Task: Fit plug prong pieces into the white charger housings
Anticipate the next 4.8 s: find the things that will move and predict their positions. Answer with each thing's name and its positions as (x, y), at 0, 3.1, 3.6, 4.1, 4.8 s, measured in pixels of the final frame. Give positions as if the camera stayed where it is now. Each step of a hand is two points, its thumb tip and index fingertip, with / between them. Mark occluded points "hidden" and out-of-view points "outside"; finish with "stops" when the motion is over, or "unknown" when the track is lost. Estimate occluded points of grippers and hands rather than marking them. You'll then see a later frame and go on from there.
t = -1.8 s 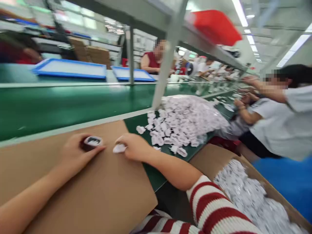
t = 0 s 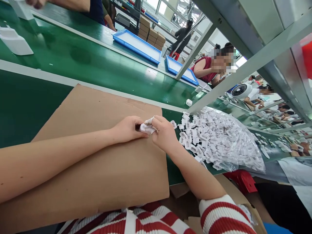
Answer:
white charger housing: (143, 129) hidden hidden hidden (34, 54)
white plug prong piece: (147, 128) hidden hidden hidden (24, 42)
white charger housing: hidden (175, 89) hidden hidden (145, 125)
white plug prong piece: hidden (137, 121) (138, 123) (139, 126) (153, 124)
right hand: (156, 131)/(149, 130) (150, 126)/(151, 129) unknown

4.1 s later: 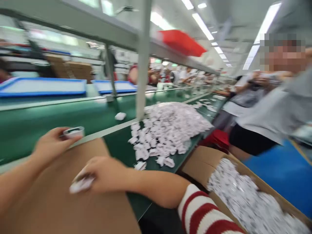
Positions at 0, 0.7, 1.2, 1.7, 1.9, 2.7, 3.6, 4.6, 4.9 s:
white charger housing: hidden (9, 227) outside outside outside hidden hidden hidden hidden
white plug prong piece: (81, 185) (56, 193) (34, 209) (35, 215) (32, 214) (52, 202) outside stops
white charger housing: (120, 116) (120, 116) (120, 116) (120, 116) (120, 116) (120, 116) (63, 137) (89, 175) (91, 173)
white plug prong piece: hidden hidden hidden hidden hidden hidden (103, 154) (68, 200) (66, 204)
right hand: (98, 194)/(90, 190) (75, 182)/(74, 174) (64, 184)/(69, 179) (75, 187)/(68, 179) (76, 185)/(65, 182) (74, 187)/(66, 173) (114, 150)/(110, 147) (96, 189)/(77, 191) (93, 194)/(77, 188)

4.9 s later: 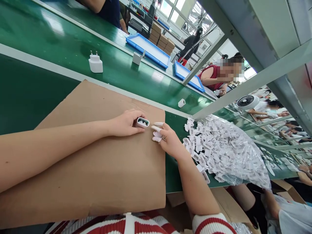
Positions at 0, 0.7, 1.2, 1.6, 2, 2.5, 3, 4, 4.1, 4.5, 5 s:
white charger housing: (142, 122) (138, 131) (132, 131) (140, 132) (151, 132) (152, 132) (144, 90) (122, 75) stops
white plug prong piece: (157, 134) (146, 132) (140, 131) (146, 131) (151, 127) (152, 128) (147, 87) (123, 68) stops
white charger housing: (182, 103) (182, 103) (182, 103) (182, 103) (182, 103) (182, 103) (182, 103) (153, 108) (154, 121) (154, 126) (152, 130)
white plug prong piece: hidden hidden hidden hidden hidden (183, 137) (170, 127) (169, 129) (168, 132) (162, 136) (157, 131)
left hand: (144, 130)/(145, 121) (149, 138)/(145, 133) (147, 139)/(144, 133) (148, 136)/(144, 133) (151, 136)/(143, 131) (151, 137)/(143, 130) (146, 97)/(139, 93) (155, 114)/(149, 103) (156, 127)/(148, 117) (155, 133)/(150, 129) (157, 138)/(151, 134)
right hand: (155, 139)/(150, 128) (151, 131)/(147, 124) (151, 131)/(145, 126) (151, 132)/(148, 131) (169, 143)/(172, 131) (181, 134)/(183, 133) (166, 126)/(168, 124) (170, 129)/(169, 125) (168, 130)/(168, 128) (162, 134)/(161, 132) (160, 131)/(155, 126)

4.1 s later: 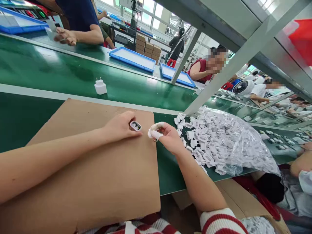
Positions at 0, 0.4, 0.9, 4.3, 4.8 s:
white charger housing: (135, 126) (134, 131) (132, 136) (72, 61) (72, 61)
white plug prong piece: (154, 134) (140, 139) (124, 136) (68, 52) (68, 52)
left hand: (143, 131)/(133, 123) (141, 138)/(137, 134) (144, 142)/(139, 139) unknown
right hand: (151, 132)/(152, 130) (149, 137)/(149, 135) (145, 135)/(140, 131) unknown

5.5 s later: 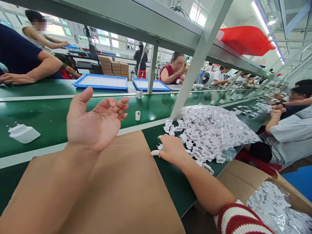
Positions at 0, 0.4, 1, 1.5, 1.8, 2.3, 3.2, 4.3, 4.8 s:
white charger housing: (138, 115) (138, 115) (137, 125) (126, 182) (119, 183) (113, 186) (117, 186) (128, 147) (108, 118)
white plug prong piece: (160, 148) (147, 142) (146, 144) (150, 152) (146, 156) (135, 168) (131, 170) (125, 139) (105, 114)
left hand: (91, 87)/(112, 108) (134, 118)/(129, 110) (134, 125)/(129, 122) (143, 172)/(131, 161) (139, 174)/(136, 165) (141, 172)/(134, 172) (140, 171)/(133, 171) (124, 141)/(118, 141) (112, 120)/(91, 110)
right hand: (157, 149)/(158, 141) (148, 144)/(144, 142) (147, 145)/(146, 142) (147, 156)/(143, 147) (144, 157)/(142, 154) (136, 168)/(130, 165) (141, 163)/(134, 165) (123, 168)/(134, 142) (120, 177)/(127, 147)

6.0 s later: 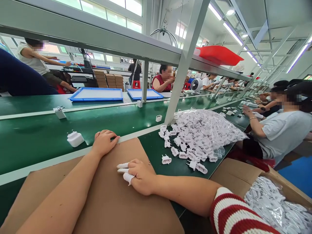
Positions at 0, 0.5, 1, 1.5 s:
right hand: (125, 178)/(123, 185) (124, 187)/(116, 193) (123, 180)/(125, 192) (122, 186)/(110, 190)

